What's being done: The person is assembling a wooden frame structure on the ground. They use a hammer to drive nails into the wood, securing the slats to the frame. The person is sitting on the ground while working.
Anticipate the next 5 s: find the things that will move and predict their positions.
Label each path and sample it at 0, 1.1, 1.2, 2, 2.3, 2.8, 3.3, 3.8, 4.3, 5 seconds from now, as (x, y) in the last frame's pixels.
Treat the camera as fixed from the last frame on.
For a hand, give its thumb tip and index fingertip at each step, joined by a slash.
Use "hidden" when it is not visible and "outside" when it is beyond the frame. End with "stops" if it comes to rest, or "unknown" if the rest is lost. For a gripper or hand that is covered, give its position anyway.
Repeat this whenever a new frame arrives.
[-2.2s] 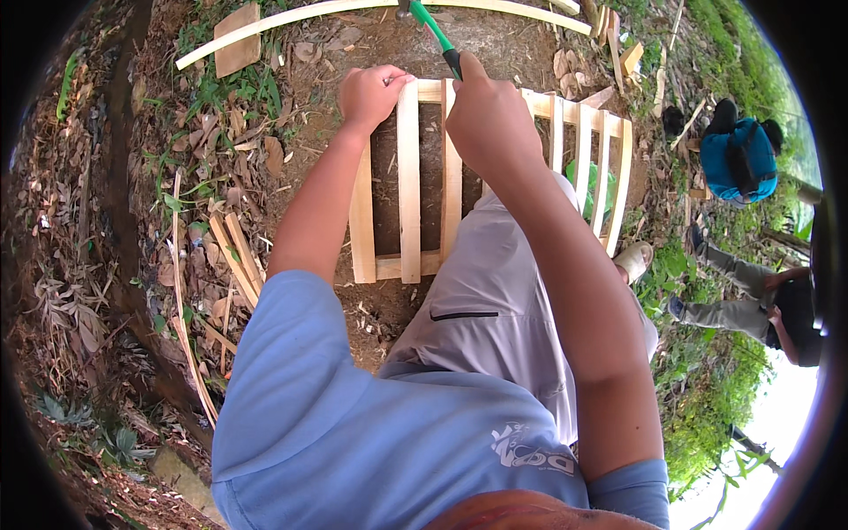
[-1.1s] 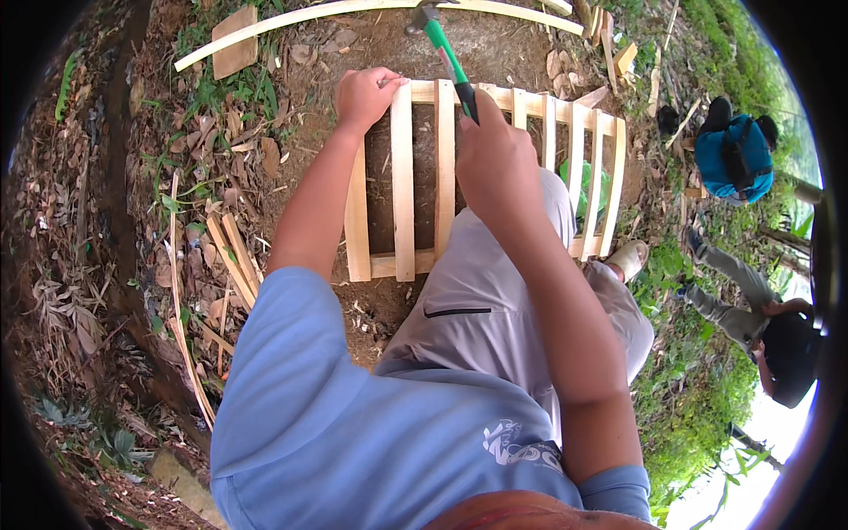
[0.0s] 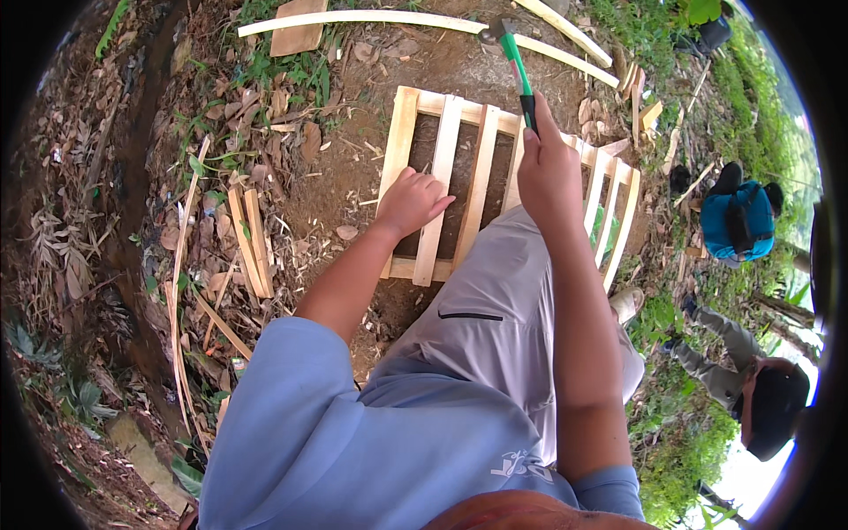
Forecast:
green-handled claw hammer: (518, 69) (487, 104) (500, 85) (529, 54) (528, 50) (520, 61) (502, 71) (508, 83) (519, 81) (565, 62)
right hand: (529, 142)/(537, 106) (497, 142)/(509, 145) (502, 139)/(514, 143) (502, 125)/(512, 127) (517, 110)/(531, 115) (511, 120)/(526, 131) (495, 132)/(508, 140) (500, 137)/(513, 144) (508, 140)/(519, 148) (524, 111)/(536, 119)

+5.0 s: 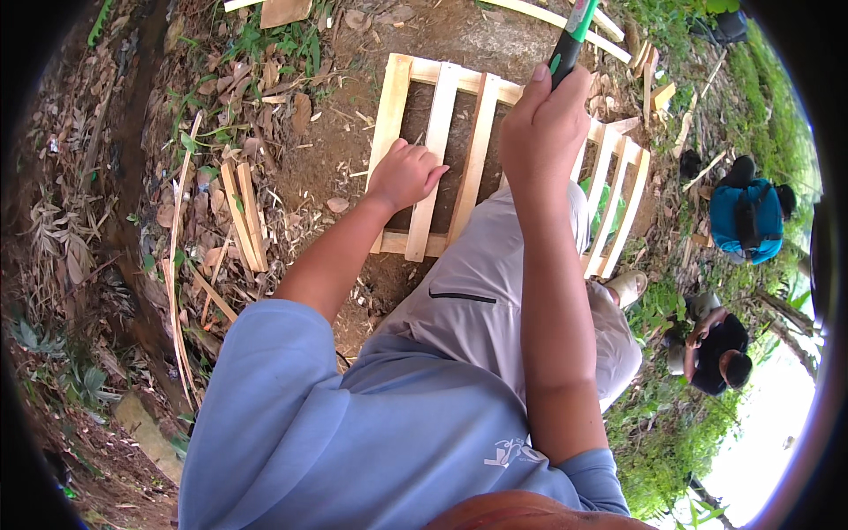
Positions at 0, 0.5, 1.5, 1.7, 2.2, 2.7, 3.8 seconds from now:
green-handled claw hammer: (575, 29) (562, 40) (631, 318) (635, 326) (617, 313) (629, 320) (567, 278)
small metal nail: hidden hidden hidden (576, 334) (562, 339) (546, 344) (387, 55)
left hand: (444, 169)/(428, 172) (442, 170)/(429, 171) (565, 313)/(573, 315) (574, 328)/(585, 329) (566, 328)/(572, 337) (543, 353)/(553, 340) (387, 52)/(384, 51)
right hand: (527, 79)/(540, 89) (504, 96)/(518, 106) (568, 344)/(582, 350) (574, 349)/(589, 354) (560, 348)/(575, 350) (559, 345)/(579, 352) (517, 312)/(536, 316)

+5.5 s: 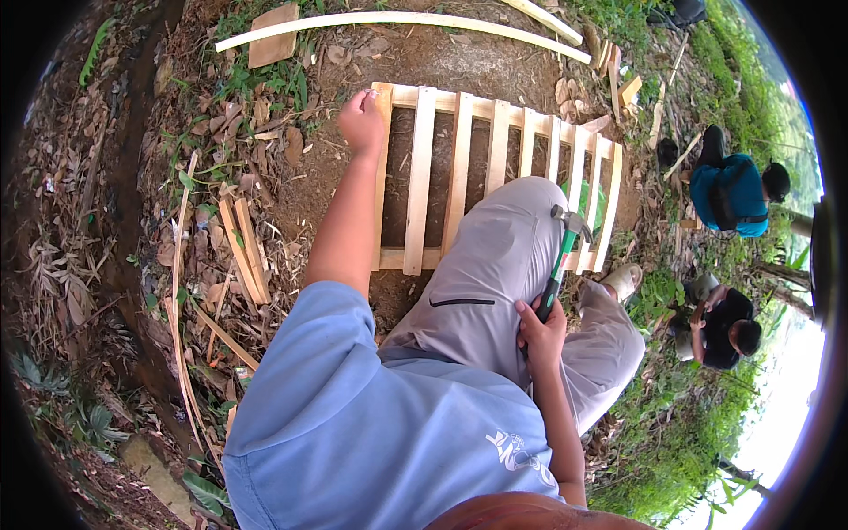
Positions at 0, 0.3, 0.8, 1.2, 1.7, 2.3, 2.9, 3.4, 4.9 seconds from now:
green-handled claw hammer: (560, 264) (565, 265) (506, 122) (379, 65) (383, 80) (385, 88) (380, 85) stops
left hand: (371, 93)/(369, 92) (374, 93)/(372, 92) (380, 92)/(376, 91) (384, 92)/(380, 91) (384, 91)/(380, 93) (383, 94)/(381, 95) (385, 93)/(382, 95) stops
right hand: (518, 303)/(535, 309) (525, 304)/(539, 311) (521, 181)/(530, 181) (429, 100)/(421, 78) (440, 107)/(421, 81) stops

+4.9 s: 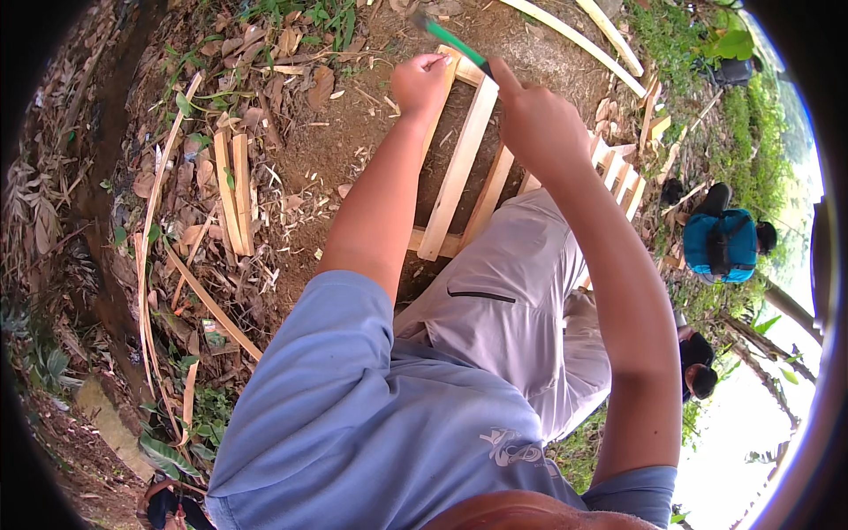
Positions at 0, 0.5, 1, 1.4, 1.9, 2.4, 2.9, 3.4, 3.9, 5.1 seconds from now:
green-handled claw hammer: (462, 48) (513, 73) (473, 68) (474, 59) (486, 65) (481, 49) (494, 64) (478, 39) (619, 152) (539, 68)
slatted wooden frame: (522, 175) (522, 175) (522, 175) (522, 175) (522, 175) (522, 175) (522, 175) (522, 175) (522, 175) (556, 199)
left hand: (447, 60)/(441, 62) (423, 72)/(407, 58) (431, 149)/(400, 162) (431, 148)/(403, 163) (430, 148)/(403, 164) (431, 147)/(404, 165) (430, 143)/(403, 160) (428, 146)/(399, 163) (431, 152)/(397, 160) (463, 153)/(433, 150)
right hand: (518, 106)/(500, 64) (550, 140)/(547, 101) (524, 116)/(509, 77) (518, 109)/(509, 68) (533, 123)/(515, 77) (526, 109)/(513, 68) (529, 110)/(521, 72) (524, 103)/(515, 59) (610, 216)/(627, 186) (558, 139)/(561, 95)

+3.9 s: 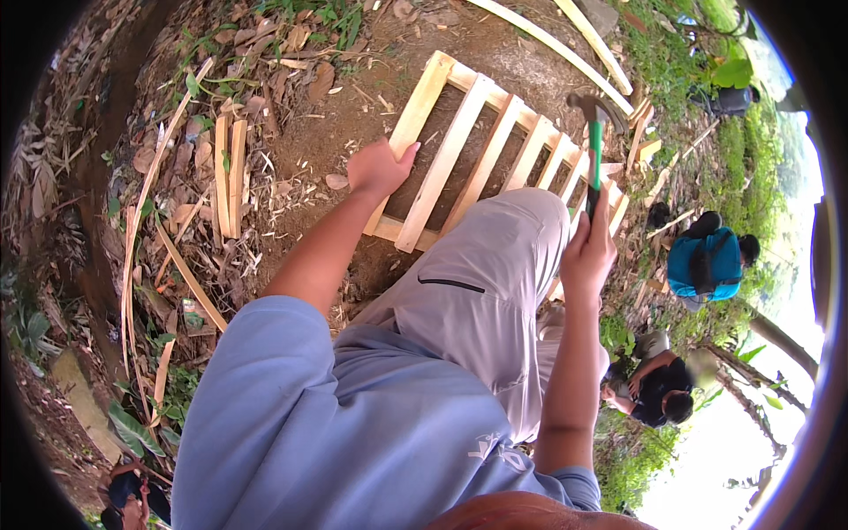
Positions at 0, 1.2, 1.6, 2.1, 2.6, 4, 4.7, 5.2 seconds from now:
green-handled claw hammer: (595, 155) (522, 73) (531, 66) (529, 97) (533, 77) (570, 75) (521, 83) (551, 68)
slatted wooden frame: (510, 172) (530, 197) (528, 193) (529, 191) (528, 191) (523, 187) stops
left hand: (417, 150)/(385, 156) (448, 154)/(420, 149) stops
right hand: (585, 217)/(602, 187) (537, 141)/(542, 100) (544, 133)/(547, 94) (551, 145)/(549, 105) (550, 136)/(557, 108) (552, 125)/(564, 121) (538, 138)/(549, 140) (541, 124)/(553, 124)

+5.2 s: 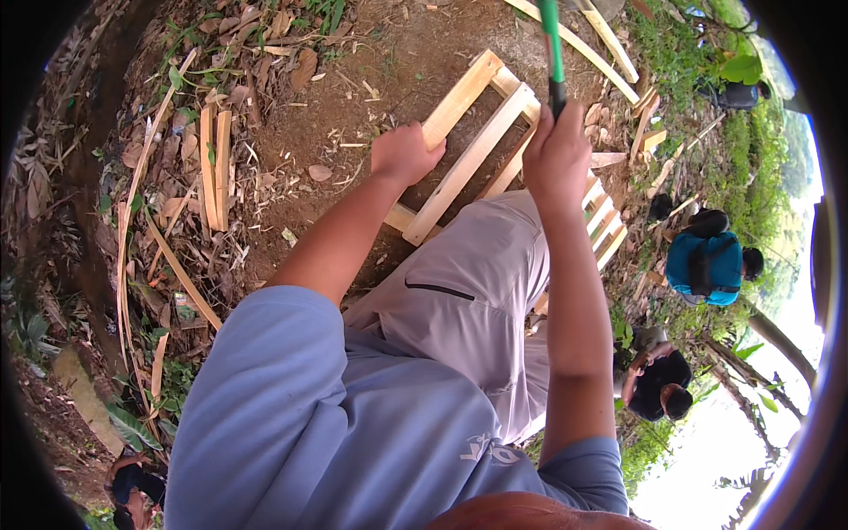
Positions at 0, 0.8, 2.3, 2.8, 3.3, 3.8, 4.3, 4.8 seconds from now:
green-handled claw hammer: (554, 53) (558, 65) (529, 105) (547, 92) (526, 82) (567, 60) (606, 81) (607, 87)
right hand: (542, 114)/(555, 115) (548, 120)/(560, 123) (544, 140)/(554, 141) (552, 133)/(561, 137) (542, 130)/(551, 129) (557, 109)/(566, 112) (571, 117)/(578, 120) (566, 120)/(573, 125)

